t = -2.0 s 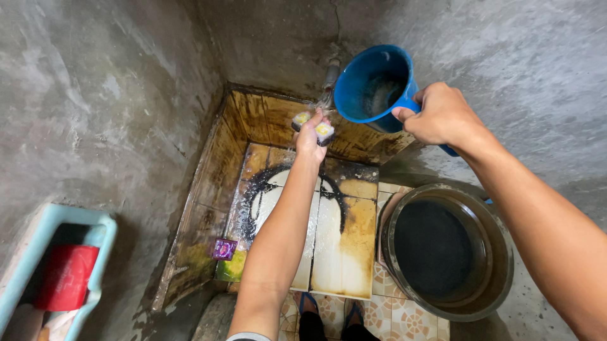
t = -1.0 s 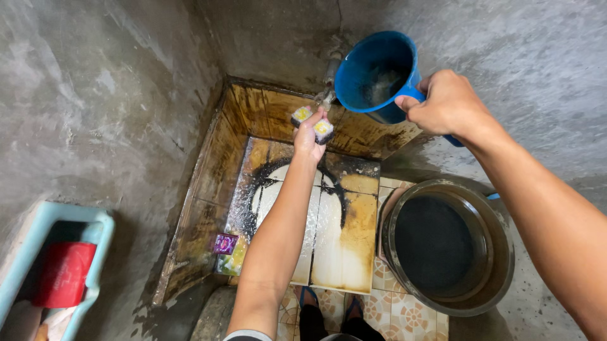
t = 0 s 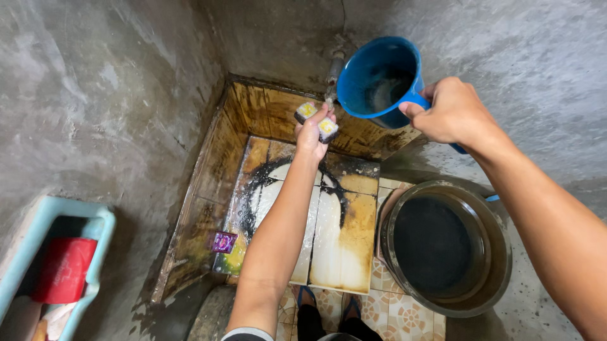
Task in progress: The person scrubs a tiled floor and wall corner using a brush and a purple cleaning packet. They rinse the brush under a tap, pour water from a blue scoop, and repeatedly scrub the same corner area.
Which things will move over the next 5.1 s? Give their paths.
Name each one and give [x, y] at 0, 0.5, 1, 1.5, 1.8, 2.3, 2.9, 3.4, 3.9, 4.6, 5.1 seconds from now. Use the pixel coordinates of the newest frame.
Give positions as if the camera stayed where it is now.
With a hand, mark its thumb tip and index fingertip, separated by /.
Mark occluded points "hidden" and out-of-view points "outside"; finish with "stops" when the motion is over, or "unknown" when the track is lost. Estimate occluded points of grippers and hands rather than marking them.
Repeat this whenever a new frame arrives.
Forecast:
blue plastic water scoop: [381, 82] [392, 91] [389, 103] [380, 76] [390, 98] [378, 117] [377, 74] [388, 87] [380, 95] [376, 73] [376, 77]
left hand: [326, 106]/[315, 101] [324, 104]/[321, 102] [327, 106]/[316, 97] [328, 104]/[320, 101] [327, 100]/[322, 98] [320, 95]/[317, 91] [322, 102]/[314, 86] [328, 103]/[321, 91] stops
right hand: [404, 110]/[422, 112] [414, 109]/[417, 124] [410, 129]/[423, 137] [403, 106]/[421, 111] [413, 115]/[419, 129] [406, 126]/[413, 137] [405, 96]/[423, 92] [410, 92]/[420, 104] [401, 104]/[398, 116] [383, 83]/[386, 84] [394, 94]/[395, 102]

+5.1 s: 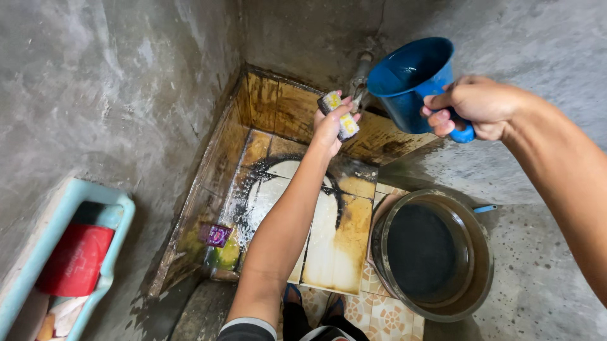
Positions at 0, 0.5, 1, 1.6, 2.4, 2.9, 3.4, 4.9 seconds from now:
blue plastic water scoop: [412, 81] [417, 153] [409, 189] [353, 206] [316, 228] [304, 230] [286, 227] [294, 208]
black scrub brush with yellow-white bristles: [339, 116] [334, 155] [338, 183] [309, 222] [292, 237] hidden hidden [293, 237]
left hand: [349, 105]/[340, 91] [324, 142]/[340, 143] [335, 174]/[350, 173] [313, 217]/[310, 219] [295, 238]/[296, 238] [305, 245]/[290, 241] [295, 245]/[267, 242] [230, 235]/[228, 238]
right hand: [428, 101]/[428, 109] [438, 189]/[434, 189] [429, 232]/[429, 222] [364, 234]/[361, 236] [329, 248]/[325, 246] [337, 234]/[323, 237] [303, 216]/[296, 216] [307, 219]/[309, 218]

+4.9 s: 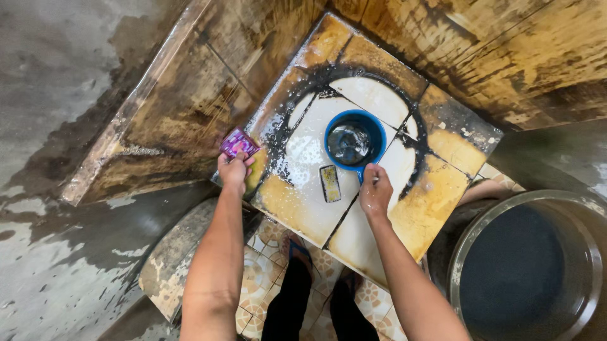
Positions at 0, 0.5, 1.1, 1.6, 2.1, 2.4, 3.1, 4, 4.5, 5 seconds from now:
small purple cleaner packet: [240, 146] [279, 139] [334, 167] [415, 187] [504, 213] [511, 206] [558, 210] [581, 225] [498, 213] [418, 193]
left hand: [240, 150]/[237, 152] [275, 142]/[275, 141] [326, 181]/[323, 171] [405, 229]/[406, 203] [514, 260]/[516, 227] [514, 243]/[514, 203] [548, 230]/[541, 174] [576, 240]/[563, 216] [442, 217]/[439, 198] [352, 197]/[329, 183]
right hand: [370, 165]/[372, 166] [372, 166]/[393, 154] [342, 178]/[334, 163] [419, 223]/[413, 201] [498, 240]/[488, 221] [510, 220]/[485, 211] [542, 217]/[511, 204] [588, 227]/[544, 221] [514, 208]/[487, 215] [428, 188]/[413, 194]

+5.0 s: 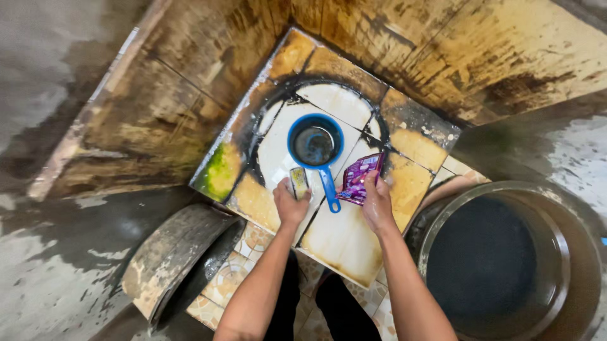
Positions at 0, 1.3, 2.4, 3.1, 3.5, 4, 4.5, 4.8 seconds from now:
black scrub brush with yellow-white bristles: [300, 184] [331, 181] [425, 199] [439, 214] [428, 210] [443, 231] [432, 213] [452, 221]
small purple cleaner packet: [361, 179] [431, 191] hidden hidden hidden hidden outside outside
left hand: [310, 190]/[287, 178] [330, 200]/[346, 185] [411, 245]/[501, 256] [429, 262]/[530, 287] [412, 253]/[507, 280] [433, 290]/[534, 313] [418, 271]/[521, 278] [452, 295]/[544, 276]
right hand: [370, 173]/[358, 181] [446, 178]/[416, 192] unknown

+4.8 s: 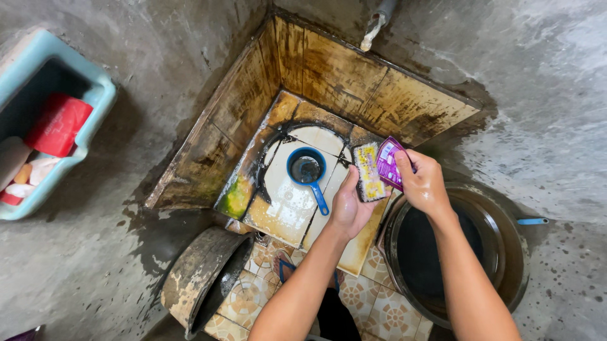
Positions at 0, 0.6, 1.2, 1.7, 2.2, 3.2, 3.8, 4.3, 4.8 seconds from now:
black scrub brush with yellow-white bristles: [370, 171] [358, 172] [319, 174] [269, 179] [234, 196] [244, 197] [241, 203] [246, 187] [275, 171]
small purple cleaner packet: [393, 164] [391, 169] [350, 174] [314, 174] [276, 178] [252, 178] [242, 179] stops
left hand: [350, 165]/[372, 159] [339, 165]/[364, 160] [301, 169]/[325, 162] [251, 177]/[270, 167] [220, 197]/[235, 187] [234, 198]/[242, 190] [232, 204]/[240, 197] [234, 190]/[240, 182] [265, 169]/[264, 168]
right hand: [397, 153]/[393, 163] [393, 160]/[384, 176] [353, 165]/[337, 169] [309, 167]/[306, 159] [268, 173]/[270, 174] [244, 167]/[244, 165] [242, 170]/[242, 164] [253, 176]/[244, 184] [284, 164]/[267, 165]

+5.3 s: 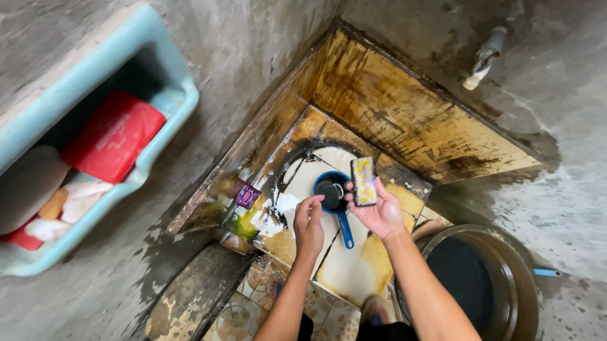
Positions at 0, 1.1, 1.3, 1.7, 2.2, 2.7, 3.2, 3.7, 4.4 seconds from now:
blue plastic water scoop: [333, 192] [342, 181] [341, 184] [339, 181] [321, 175] stops
black scrub brush with yellow-white bristles: [364, 182] [352, 71] [346, 53] [340, 52] [342, 71] [340, 66] [343, 60] [342, 45] [342, 65]
left hand: [316, 202]/[322, 197] [337, 192]/[307, 188] [339, 199]/[312, 196] [336, 201]/[318, 191] [324, 196]/[309, 191] [312, 204]/[304, 198] [309, 175]/[300, 170] [301, 100]/[310, 69] [301, 92]/[304, 64]
right hand: [379, 174]/[354, 173] [348, 79]/[355, 55] [353, 65]/[342, 53] [352, 64]/[334, 57] [357, 76]/[336, 70] [352, 68]/[337, 65] [352, 67]/[337, 60] [350, 58]/[337, 48] [351, 73]/[334, 65]

